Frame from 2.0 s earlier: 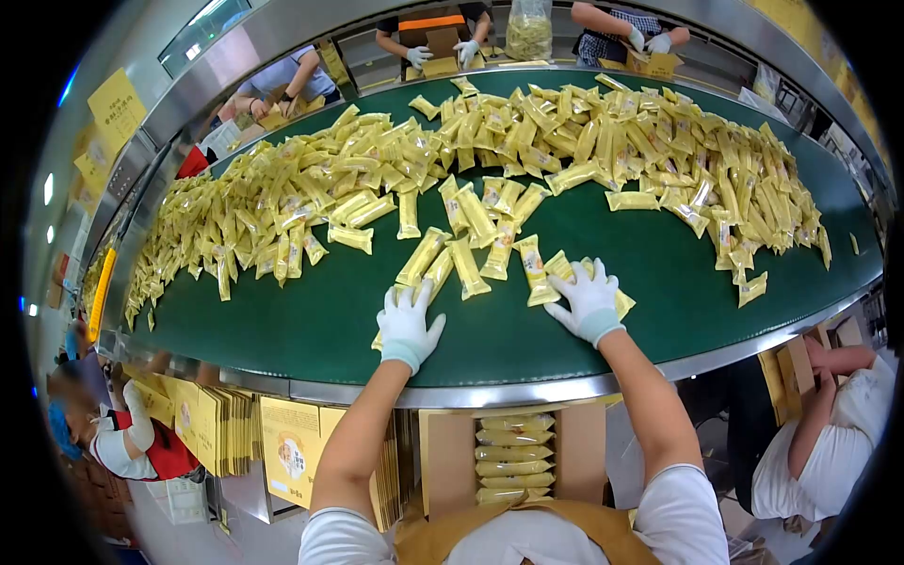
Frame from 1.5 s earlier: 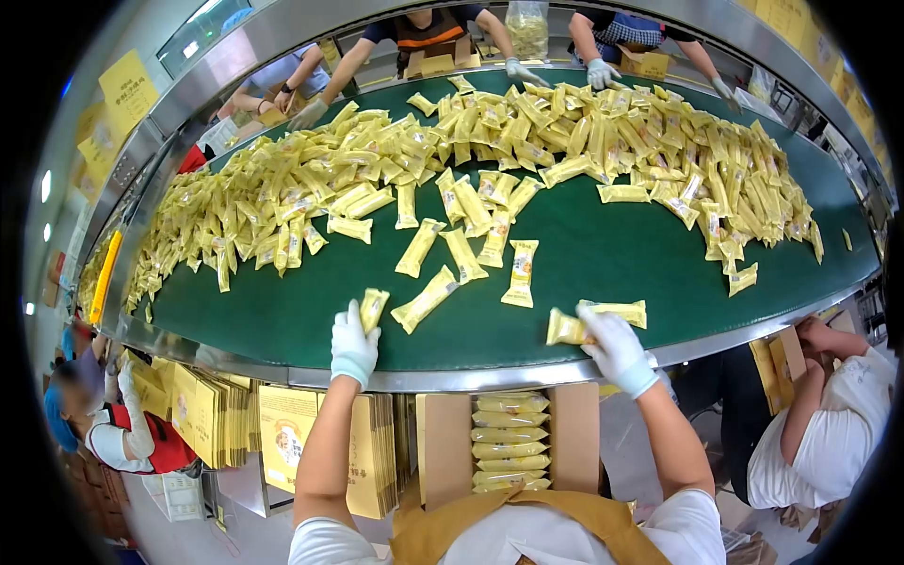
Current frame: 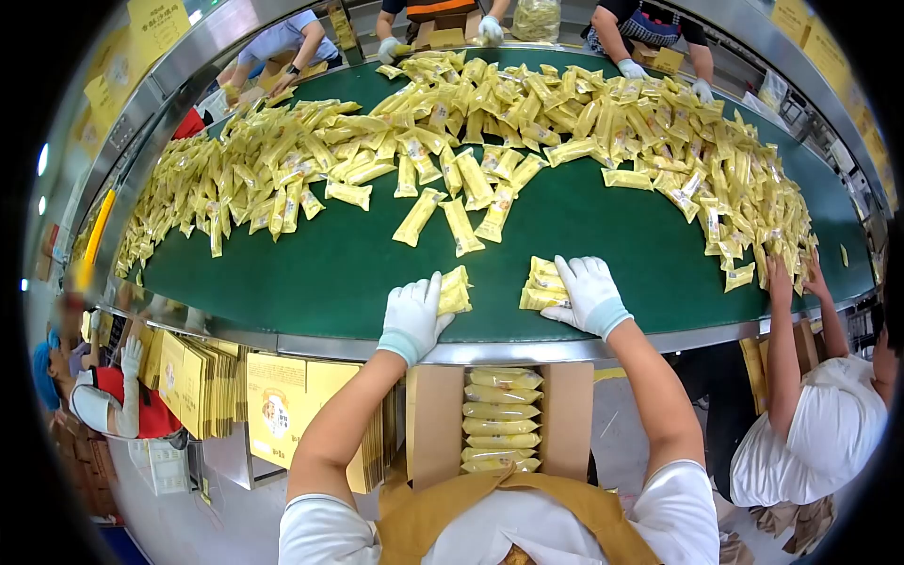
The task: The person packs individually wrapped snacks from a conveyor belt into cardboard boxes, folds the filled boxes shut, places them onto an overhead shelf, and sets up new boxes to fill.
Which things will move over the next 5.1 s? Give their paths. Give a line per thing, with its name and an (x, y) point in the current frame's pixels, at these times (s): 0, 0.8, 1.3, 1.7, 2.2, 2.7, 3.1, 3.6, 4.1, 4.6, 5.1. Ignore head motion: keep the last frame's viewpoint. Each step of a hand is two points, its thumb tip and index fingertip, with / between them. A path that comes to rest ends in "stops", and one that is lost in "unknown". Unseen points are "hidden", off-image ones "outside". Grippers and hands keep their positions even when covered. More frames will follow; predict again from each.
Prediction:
yellow cardboard box: (501, 421) (501, 421) (501, 421) (501, 421) (512, 448) (542, 346) hidden hidden hidden hidden hidden
bunch of yellow snack packets: (446, 292) (431, 302) (518, 425) (513, 424) (525, 446) hidden hidden hidden hidden hidden hidden
bunch of yellow snack packets: (551, 285) (494, 446) (492, 471) (507, 468) (507, 468) hidden hidden hidden hidden hidden hidden
heap of yellow snack packets: hidden hidden hidden hidden hidden hidden hidden (478, 135) (478, 135) (497, 153) (504, 191)
left hand: (448, 316)/(436, 273) (439, 321)/(417, 270) (514, 448)/(531, 412) (529, 484)/(528, 412) (391, 422)/(382, 390) (500, 420)/(451, 347) outside outside (349, 174)/(340, 166) (467, 119)/(464, 111) (492, 175)/(492, 150)
right hand: (550, 312)/(560, 255) (512, 475)/(486, 434) (516, 497)/(513, 470) (549, 387)/(566, 362) (581, 404)/(576, 391) (630, 351)/(632, 360) unknown

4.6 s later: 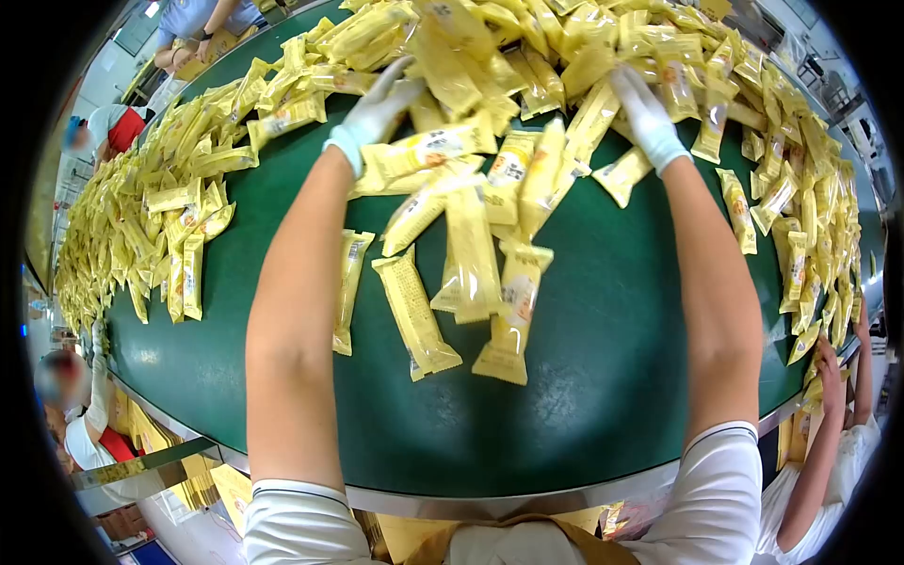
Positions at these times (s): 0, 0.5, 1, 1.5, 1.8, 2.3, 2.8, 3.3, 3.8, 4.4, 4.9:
yellow cardboard box: (473, 534) (473, 534) (473, 534) (493, 526) (493, 553) outside outside outside outside outside outside
heap of yellow snack packets: (480, 155) (497, 238) (496, 259) stops
left hand: (420, 81)/(419, 63) (472, 199)/(471, 141) (250, 309)/(262, 291) (424, 532)/(379, 497) (392, 543)/(359, 498) outside outside outside outside outside (447, 556)/(441, 538)
right hand: (614, 73)/(616, 63) (544, 170)/(563, 124) (647, 453)/(663, 390) (565, 519)/(599, 482) (583, 558)/(610, 518) outside outside outside outside outside outside

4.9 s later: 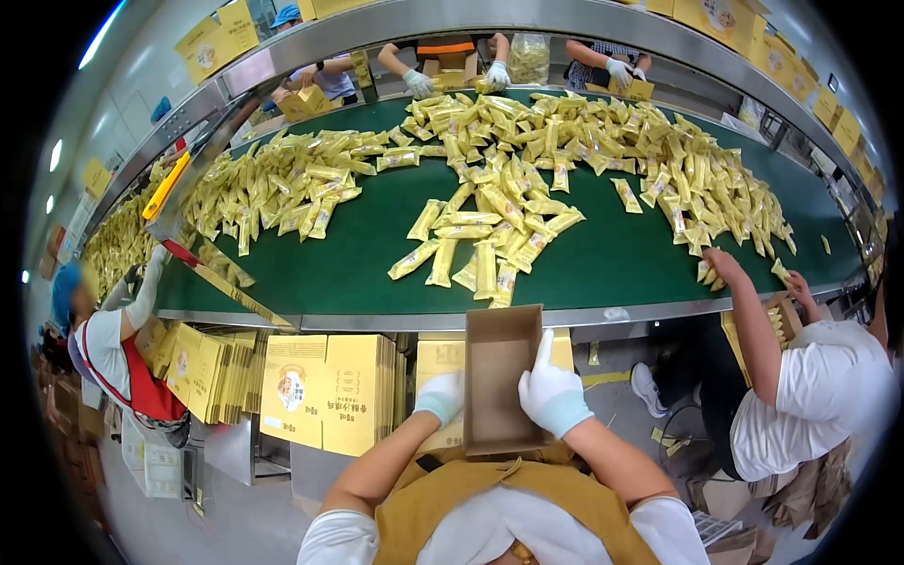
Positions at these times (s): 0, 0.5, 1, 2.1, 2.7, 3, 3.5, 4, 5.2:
bunch of yellow snack packets: hidden hidden (483, 261) (467, 274) (467, 255) (464, 259) (462, 278) (432, 246) (413, 272)
bunch of yellow snack packets: hidden hidden (510, 263) (554, 303) (530, 246) (533, 251) (535, 267) (562, 251) (530, 327)
left hand: (466, 379)/(462, 376) (440, 365)/(451, 367) (506, 291)/(489, 249) (461, 288)/(462, 263) (467, 269)/(458, 247) (454, 272)/(455, 251) (466, 306)/(452, 253) (443, 267)/(418, 235) (437, 310)/(391, 235)
right hand: (525, 378)/(554, 332) (567, 372)/(568, 354) (520, 252)/(521, 236) (559, 315)/(563, 293) (544, 258)/(543, 241) (543, 259)/(545, 246) (537, 289)/(554, 254) (548, 262)/(571, 248) (532, 352)/(521, 282)

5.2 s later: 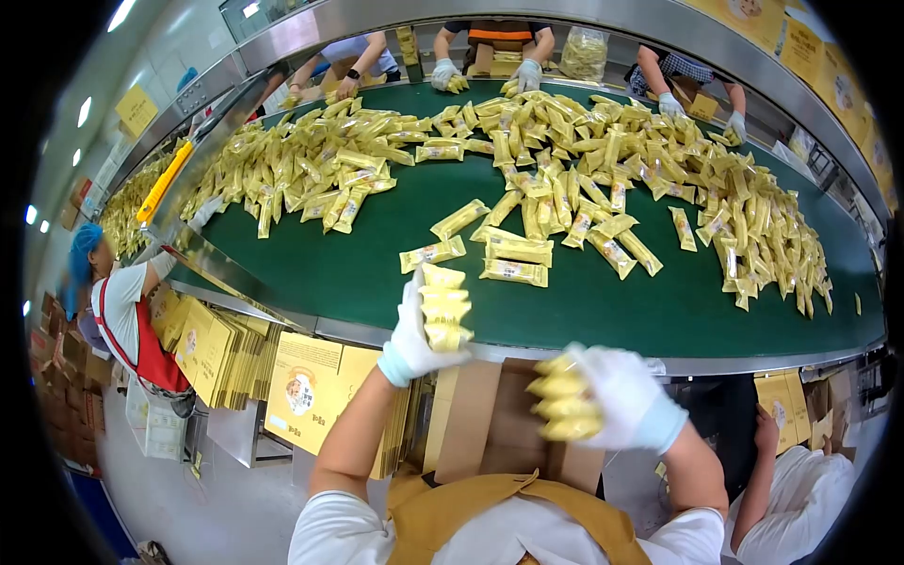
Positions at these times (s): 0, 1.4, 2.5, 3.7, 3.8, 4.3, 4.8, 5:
bunch of yellow snack packets: (445, 308) (529, 394) stops
bunch of yellow snack packets: (568, 398) (519, 443) stops
bunch of yellow snack packets: (501, 261) (501, 261) (492, 299) (516, 295) (519, 284) (524, 317) (484, 310) (488, 315)
bunch of yellow snack packets: (616, 247) (616, 247) (598, 293) (605, 283) (605, 283) (589, 257) (588, 285) (589, 282)
left hand: (467, 353)/(422, 264) (484, 291)/(496, 275) (466, 358)/(468, 294) (525, 303)/(522, 282) (526, 295)/(522, 272) (514, 326)/(524, 307) (496, 347)/(498, 293) (492, 347)/(489, 291)
right hand: (565, 428)/(569, 350) (632, 295)/(619, 284) (599, 332)/(613, 298) (613, 308)/(622, 287) (613, 308)/(622, 287) (607, 263)/(603, 254) (591, 312)/(597, 264) (596, 314)/(601, 271)

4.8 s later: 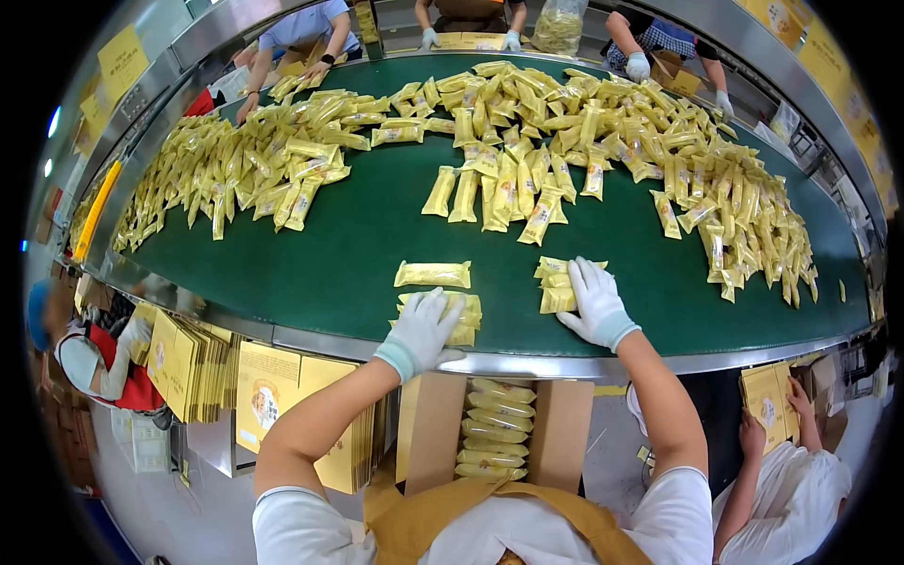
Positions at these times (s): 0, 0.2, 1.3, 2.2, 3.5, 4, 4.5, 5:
bunch of yellow snack packets: (445, 316) (451, 321) (449, 294) (484, 295) (515, 432) (511, 406) stops
bunch of yellow snack packets: (562, 285) (564, 280) (573, 278) (518, 318) (491, 467) (483, 467) (496, 472) hidden
left hand: (461, 354)/(461, 296) (456, 355)/(451, 292) (449, 329)/(440, 278) (489, 326)/(483, 284) (518, 456)/(526, 387) (498, 439)/(523, 384) (509, 407)/(488, 412) (511, 406)/(491, 411)
right hand: (565, 312)/(572, 260) (571, 314)/(576, 265) (552, 274)/(559, 273) (520, 350)/(515, 293) (481, 473)/(469, 453) (488, 475)/(488, 457) outside outside/(367, 544)

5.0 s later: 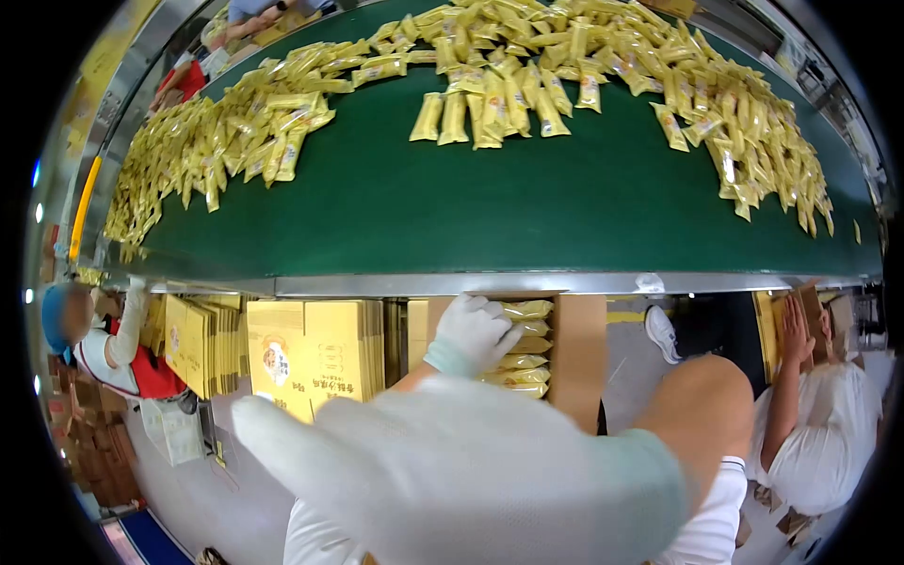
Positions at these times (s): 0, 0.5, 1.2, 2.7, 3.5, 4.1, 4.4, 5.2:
bunch of yellow snack packets: (448, 119) (448, 119) (460, 120) (427, 166) (444, 231) (479, 235) (483, 239) (506, 362)
bunch of yellow snack packets: (520, 113) (520, 113) (525, 111) (493, 205) (523, 222) (531, 233) (541, 234) (559, 298)
left hand: (518, 326)/(498, 334) (460, 312)/(459, 327) (494, 156)/(466, 114) (418, 197)/(412, 170) (453, 252)/(438, 205) (474, 254)/(480, 210) (475, 256)/(483, 213) (477, 361)/(516, 342)
right hand: (363, 517)/(308, 476) (457, 392)/(422, 330) (505, 123)/(524, 97) (513, 202)/(501, 193) (530, 254)/(530, 196) (541, 266)/(535, 203) (547, 262)/(550, 195) (588, 272)/(570, 259)

